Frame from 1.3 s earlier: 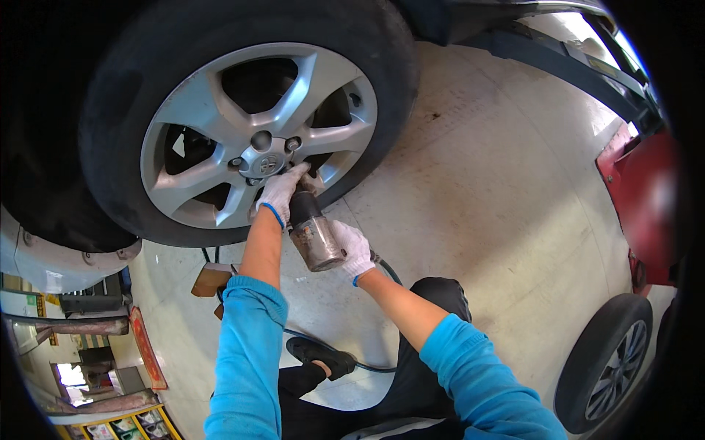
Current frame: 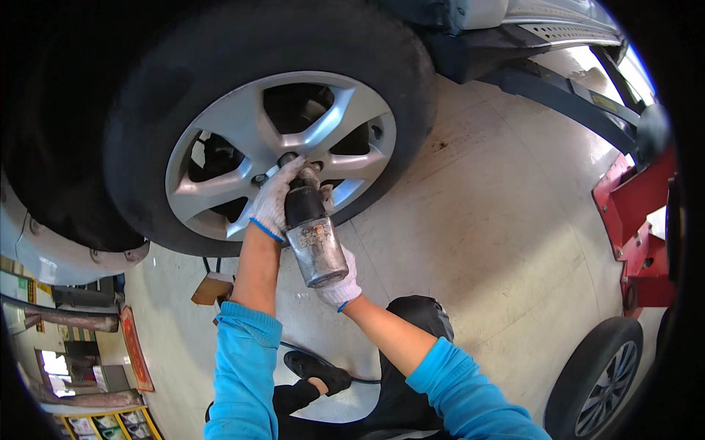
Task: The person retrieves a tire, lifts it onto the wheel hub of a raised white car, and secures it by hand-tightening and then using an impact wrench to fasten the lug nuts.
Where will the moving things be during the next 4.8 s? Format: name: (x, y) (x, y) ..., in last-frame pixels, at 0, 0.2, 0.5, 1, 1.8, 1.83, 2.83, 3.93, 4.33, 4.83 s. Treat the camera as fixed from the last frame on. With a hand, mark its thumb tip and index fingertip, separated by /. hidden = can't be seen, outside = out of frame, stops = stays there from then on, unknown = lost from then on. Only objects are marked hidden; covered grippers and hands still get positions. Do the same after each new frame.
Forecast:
pneumatic impact wrench: (312, 233) (310, 230) (309, 260) (290, 244) (289, 276) (290, 280) (292, 274) (302, 264) (334, 247) (336, 237)
left hand: (298, 156)/(307, 164) (297, 153)/(303, 162) (290, 178)/(298, 185) (273, 176)/(282, 181) (271, 204)/(278, 211) (271, 213)/(279, 219) (279, 211)/(288, 218) (290, 200)/(293, 209) (328, 175)/(328, 186) (327, 171)/(330, 180)
right hand: (300, 256)/(308, 234) (303, 254)/(314, 233) (310, 285)/(318, 251) (291, 270)/(299, 241) (309, 290)/(310, 266) (313, 295)/(312, 271) (320, 288)/(312, 264) (325, 277)/(320, 254) (345, 268)/(348, 237) (337, 257)/(340, 234)

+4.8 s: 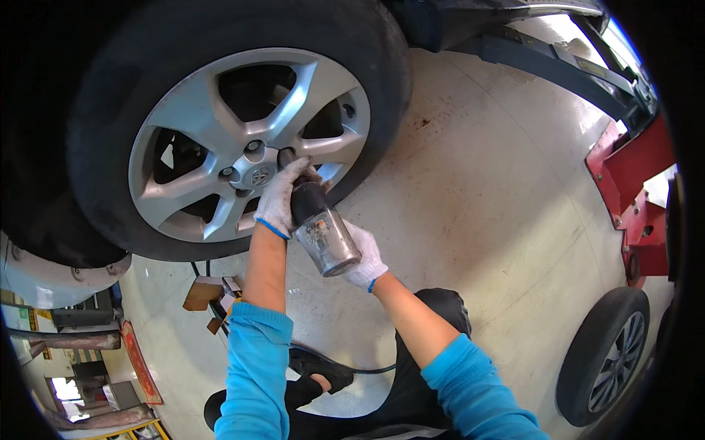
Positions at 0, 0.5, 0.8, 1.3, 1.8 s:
pneumatic impact wrench: (321, 228) (322, 222) (331, 247) (303, 239) (303, 249)
left hand: (304, 158)/(307, 167) (304, 151)/(306, 160) (305, 178)/(308, 183) (292, 177)/(293, 186) (296, 183)/(296, 196)
right hand: (323, 249)/(325, 224) (326, 240)/(328, 220) (346, 269)/(348, 245) (312, 256)/(315, 238) (321, 263)/(322, 241)

